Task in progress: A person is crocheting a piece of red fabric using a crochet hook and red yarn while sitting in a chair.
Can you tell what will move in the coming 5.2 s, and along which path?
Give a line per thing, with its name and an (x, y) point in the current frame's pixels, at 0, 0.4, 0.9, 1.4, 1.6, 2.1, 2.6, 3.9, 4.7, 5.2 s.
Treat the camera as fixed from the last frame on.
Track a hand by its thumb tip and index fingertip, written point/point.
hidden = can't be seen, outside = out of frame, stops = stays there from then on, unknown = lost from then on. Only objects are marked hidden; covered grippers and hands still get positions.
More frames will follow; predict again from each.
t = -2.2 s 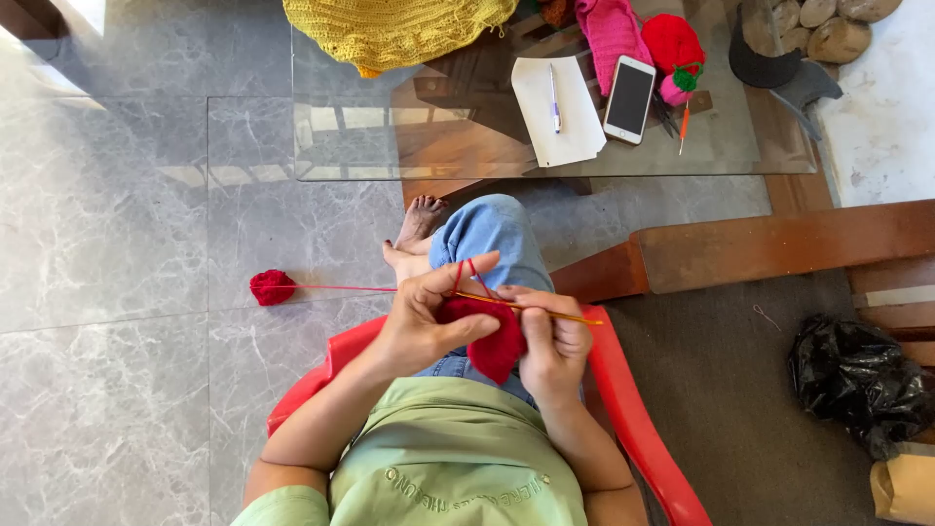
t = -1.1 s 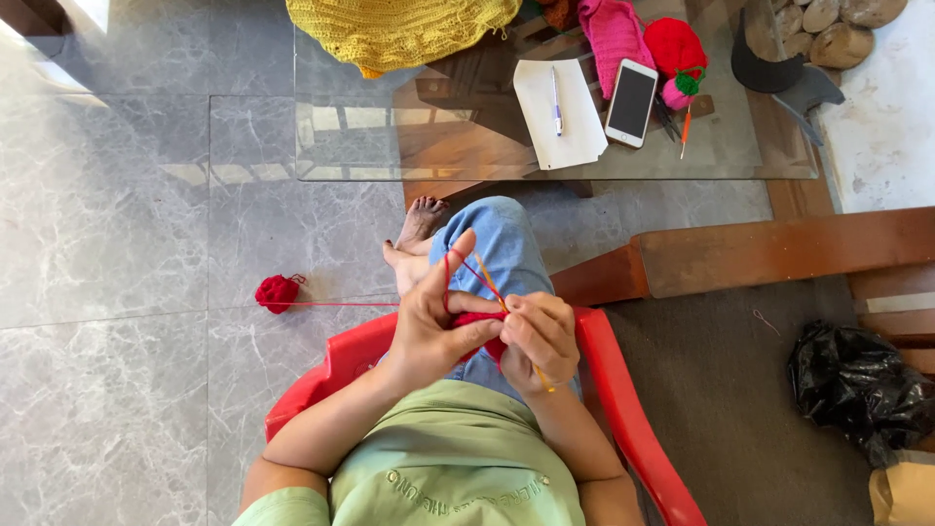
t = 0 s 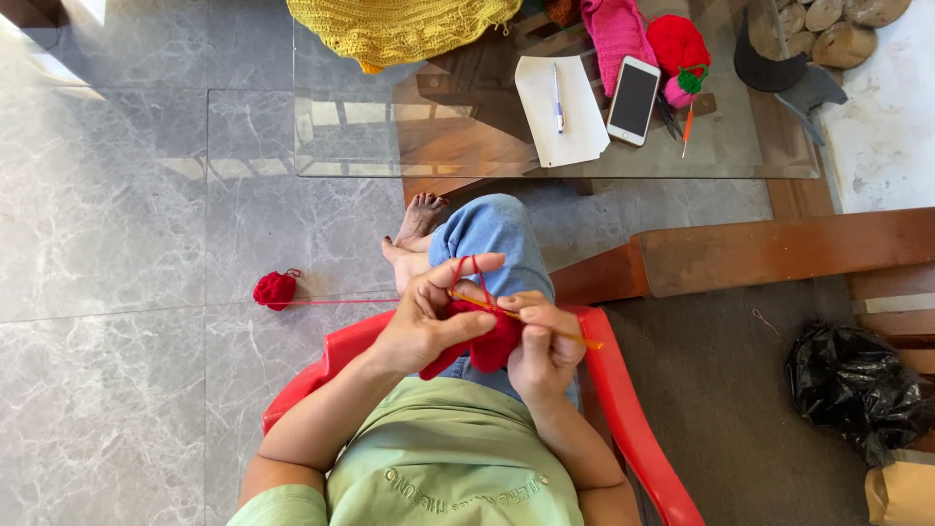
gold crochet hook: (526, 319) (520, 320) (563, 332) (574, 335) (567, 343) (571, 344) (573, 337) (531, 323) (556, 298) (548, 327)
red crocheted fabric piece: (479, 338) (488, 336) (479, 323) (466, 337) (473, 341) (458, 354) (473, 338) (506, 300) (486, 315) (485, 310)
left hand: (494, 325)/(497, 258) (499, 324)/(477, 241) (485, 311)/(481, 241) (479, 330)/(496, 259) (488, 338)/(496, 260) (477, 337)/(497, 276) (489, 326)/(493, 256) (497, 309)/(493, 248) (469, 304)/(475, 263) (468, 294)/(471, 267)
right hand: (540, 325)/(527, 320) (504, 322)/(509, 319) (574, 343)/(559, 328) (583, 343)/(566, 333) (572, 352)/(558, 340) (579, 354)/(565, 342) (581, 345)/(569, 336) (519, 323)/(521, 316) (585, 297)/(571, 294) (534, 308)/(512, 313)

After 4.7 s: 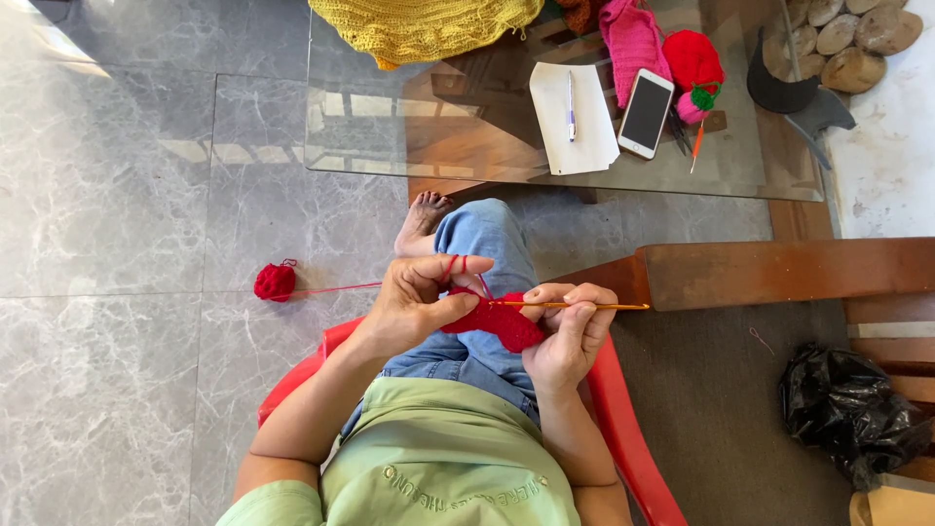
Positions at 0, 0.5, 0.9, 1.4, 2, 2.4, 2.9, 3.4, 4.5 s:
gold crochet hook: (567, 305) (560, 334) (524, 310) (570, 340) (551, 321) (505, 319) (557, 321) (575, 328) (568, 344)
red crocheted fabric piece: (497, 319) (496, 314) (491, 306) (504, 322) (500, 327) (491, 309) (497, 323) (493, 345) (477, 326)
left hand: (480, 307)/(489, 265) (480, 296)/(484, 269) (491, 291)/(480, 240) (483, 295)/(480, 278) (488, 310)/(469, 224) (495, 320)/(447, 216) (497, 312)/(456, 213) (483, 321)/(486, 236) (486, 309)/(484, 238)
right hand: (596, 306)/(582, 302) (547, 314)/(524, 318) (514, 310)/(517, 303) (579, 343)/(568, 337) (570, 332)/(555, 320) (492, 319)/(495, 322) (577, 327)/(562, 317) (592, 328)/(579, 329) (578, 352)/(566, 341)

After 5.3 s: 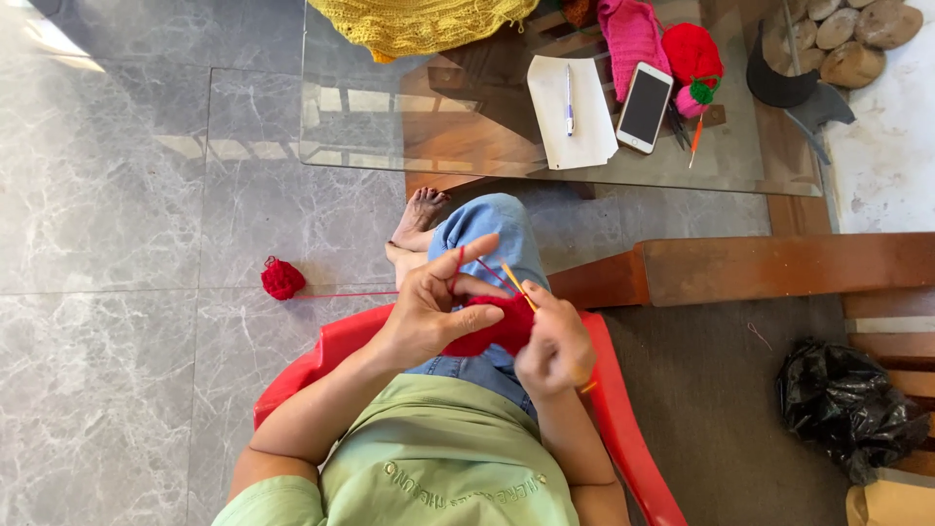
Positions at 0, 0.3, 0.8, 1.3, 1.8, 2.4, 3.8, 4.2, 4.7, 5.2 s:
gold crochet hook: (545, 324) (555, 312) (525, 307) (553, 297) (566, 302) (524, 337) (522, 315) (535, 309) (574, 331) (550, 320)
red crocheted fabric piece: (494, 324) (486, 331) (492, 317) (487, 330) (487, 331) (486, 313) (486, 329) (488, 321) (474, 322) (496, 325)
left hand: (501, 321)/(492, 238) (494, 306)/(496, 246) (494, 308)/(486, 233) (488, 302)/(491, 242) (482, 301)/(484, 239) (484, 284)/(475, 248) (494, 306)/(471, 229) (493, 312)/(461, 215) (480, 299)/(469, 222) (502, 318)/(489, 224)
right hand: (544, 314)/(534, 315) (576, 313)/(563, 314) (515, 309)/(513, 303) (588, 295)/(571, 294) (598, 302)/(581, 300) (515, 333)/(512, 327) (521, 317)/(519, 312) (543, 316)/(532, 304) (589, 333)/(578, 327) (562, 329)/(550, 321)

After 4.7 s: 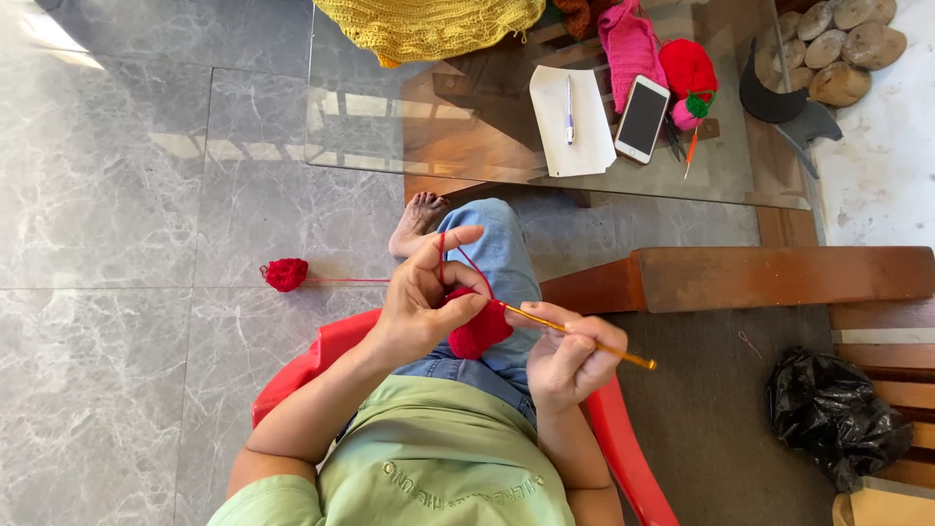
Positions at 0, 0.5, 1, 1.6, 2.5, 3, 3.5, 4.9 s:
gold crochet hook: (576, 335) (552, 323) (537, 319) (567, 344) (542, 319) (565, 312) (566, 348) (583, 318)
red crocheted fabric piece: (478, 324) (500, 327) (489, 325) (463, 332) (498, 317) (489, 331) (497, 323) (509, 350)
left hand: (484, 302)/(475, 226) (507, 320)/(494, 228) (492, 307)/(473, 217) (468, 320)/(488, 263) (502, 323)/(494, 240) (483, 308)/(484, 251) (481, 305)/(480, 264) (482, 314)/(468, 315)
right hand: (590, 337)/(579, 331) (563, 332)/(552, 324) (543, 331)/(537, 317) (584, 349)/(567, 340) (539, 322)/(537, 317) (594, 314)/(573, 307) (556, 324)/(551, 319) (615, 314)/(591, 311)

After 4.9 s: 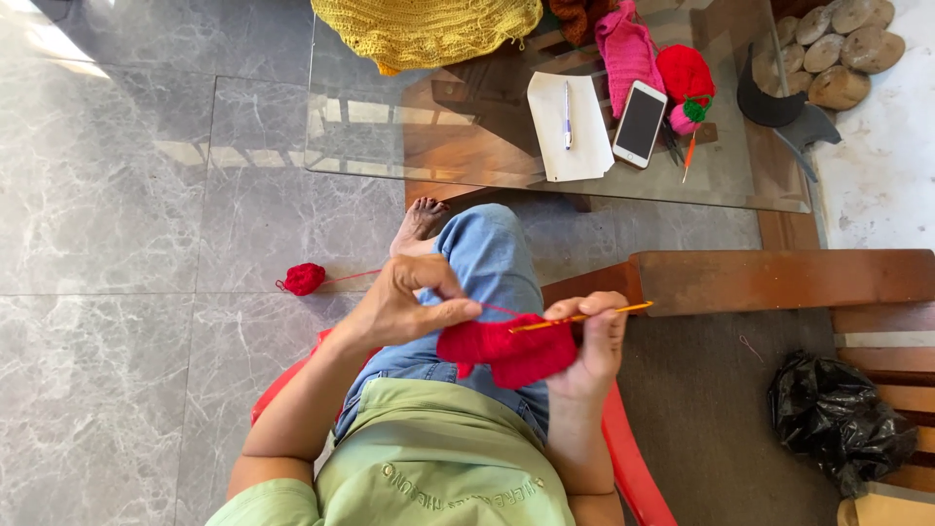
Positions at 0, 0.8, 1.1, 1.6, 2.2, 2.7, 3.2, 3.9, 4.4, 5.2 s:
gold crochet hook: (580, 317) (533, 336) (564, 339) (541, 344) (522, 323) (568, 354) (569, 335) (546, 324) (566, 348) (554, 316)
red crocheted fabric piece: (507, 349) (490, 357) (496, 359) (497, 343) (477, 334) (480, 335) (467, 359) (471, 331) (448, 342) (494, 331)
left hand: (478, 313)/(465, 314) (479, 386)/(455, 214) (461, 292)/(441, 314) (503, 334)/(443, 221) (493, 320)/(446, 219) (490, 318)/(456, 214) (481, 322)/(488, 245) (487, 297)/(466, 225) (469, 317)/(481, 249) (490, 312)/(483, 242)
right hand: (612, 313)/(588, 310) (561, 331)/(539, 332) (596, 329)/(575, 328) (552, 358)/(544, 342) (531, 339)/(523, 324) (584, 367)/(570, 351) (595, 344)/(571, 338) (554, 338)/(545, 320) (577, 358)/(563, 345) (561, 311)/(546, 308)

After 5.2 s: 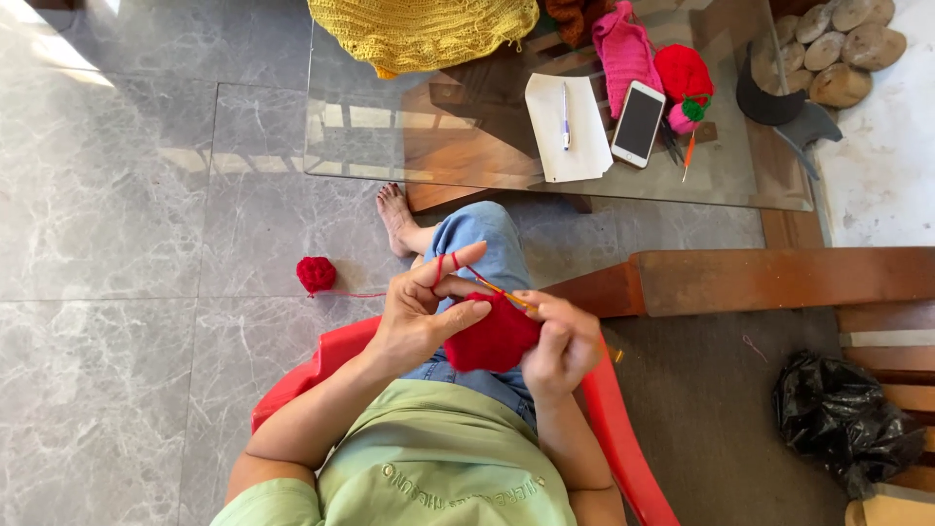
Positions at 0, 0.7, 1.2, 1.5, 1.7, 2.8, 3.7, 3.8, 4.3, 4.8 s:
gold crochet hook: (551, 319) (553, 311) (558, 352) (515, 354) (524, 336) (558, 332) (559, 321) (547, 322) (519, 349) (507, 327)
red crocheted fabric piece: (491, 333) (478, 344) (489, 333) (472, 333) (473, 335) (472, 338) (496, 361) (490, 359) (472, 365) (470, 346)
left hand: (486, 314)/(479, 245) (477, 307)/(484, 262) (480, 306)/(482, 258) (484, 303)/(479, 247) (484, 311)/(476, 242) (472, 301)/(477, 266) (471, 299)/(444, 310) (447, 328)/(416, 350) (499, 364)/(441, 220) (480, 328)/(431, 251)
right hand: (557, 313)/(543, 311) (587, 314)/(564, 309) (568, 344)/(558, 345) (499, 343)/(501, 336) (510, 339)/(508, 324) (580, 330)/(565, 331) (589, 308)/(572, 311) (574, 309)/(557, 314) (538, 362)/(531, 348) (509, 327)/(503, 320)

